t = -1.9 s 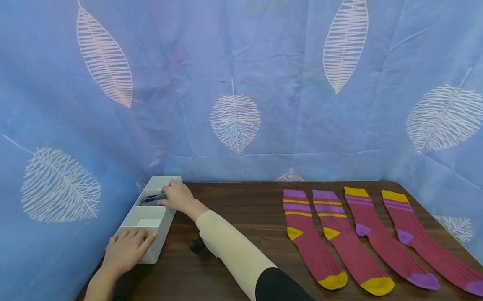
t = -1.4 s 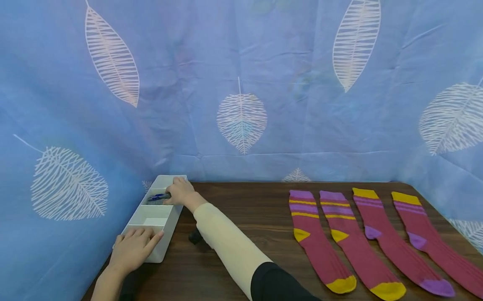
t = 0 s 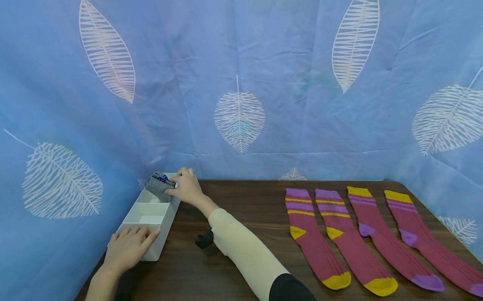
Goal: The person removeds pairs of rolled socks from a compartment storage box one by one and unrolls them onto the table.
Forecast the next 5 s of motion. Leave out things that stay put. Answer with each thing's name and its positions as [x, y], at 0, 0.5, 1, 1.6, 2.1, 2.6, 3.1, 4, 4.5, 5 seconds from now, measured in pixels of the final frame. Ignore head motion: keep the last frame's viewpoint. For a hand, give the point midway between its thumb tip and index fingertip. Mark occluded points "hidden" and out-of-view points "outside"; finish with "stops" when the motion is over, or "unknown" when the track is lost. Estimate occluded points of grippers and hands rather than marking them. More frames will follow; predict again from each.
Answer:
grey sock with blue label: [160, 186] [172, 182] [190, 191] [215, 205] [221, 211] [223, 212] [221, 213] [220, 213] [226, 211] [233, 217]
grey sock with blue label: [158, 190] [170, 185] [188, 194] [212, 209] [219, 214] [220, 215] [219, 216] [220, 221] [226, 214] [233, 214]
left hand: [161, 235] [161, 235] [162, 236] [162, 235] [161, 236] [161, 224] [197, 201] [229, 211] [235, 213] [237, 223]
right hand: [172, 186] [184, 181] [202, 189] [226, 204] [232, 210] [235, 211] [234, 203] [232, 214] [236, 220] [239, 234]

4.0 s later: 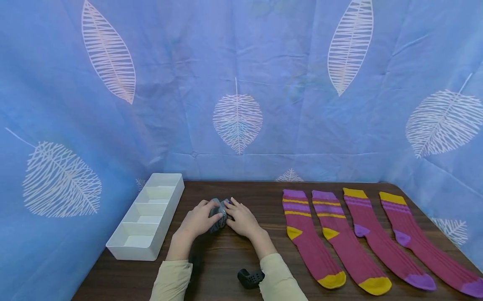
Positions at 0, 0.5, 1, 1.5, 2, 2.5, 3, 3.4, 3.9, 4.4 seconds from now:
grey sock with blue label: [218, 213] [224, 210] [231, 216] [233, 225] [233, 223] [233, 224] [232, 221] [232, 220] [232, 216] [230, 215]
grey sock with blue label: [217, 221] [224, 214] [231, 214] [234, 221] [235, 224] [235, 225] [233, 223] [234, 222] [233, 218] [232, 217]
left hand: [226, 210] [232, 213] [234, 222] [233, 219] [239, 208] [240, 209] [237, 206] [243, 201] [244, 197] [241, 194]
right hand: [230, 214] [233, 220] [236, 233] [238, 245] [237, 246] unknown

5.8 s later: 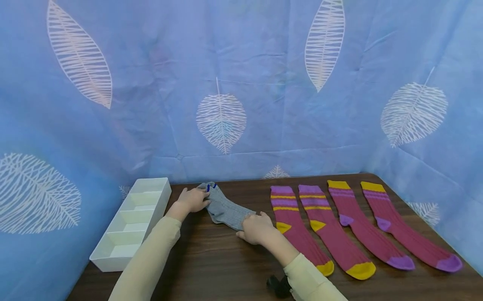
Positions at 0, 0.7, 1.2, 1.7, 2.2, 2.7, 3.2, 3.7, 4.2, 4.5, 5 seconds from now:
grey sock with blue label: [225, 210] [222, 214] [226, 222] [236, 230] [249, 228] [257, 225] [258, 225] [260, 225] [257, 219] [252, 216] [236, 219]
grey sock with blue label: [223, 217] [228, 223] [234, 230] [244, 230] [254, 222] [262, 220] [263, 221] [262, 231] stops
left hand: [215, 198] [209, 230] [221, 253] [238, 272] [259, 275] [268, 270] [269, 277] [272, 273] [270, 270] [263, 269] [245, 268]
right hand: [246, 231] [247, 207] [247, 209] [246, 210] [253, 208] [260, 204] [262, 204] [263, 202] [259, 194] [254, 191] [238, 194]

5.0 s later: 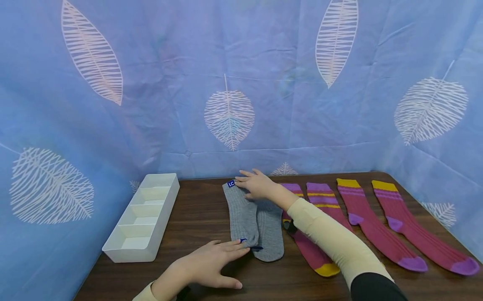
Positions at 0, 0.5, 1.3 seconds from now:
grey sock with blue label: [243, 216] [233, 221] [233, 227]
left hand: [252, 265] [241, 270] [241, 269]
right hand: [245, 191] [235, 197] [235, 200]

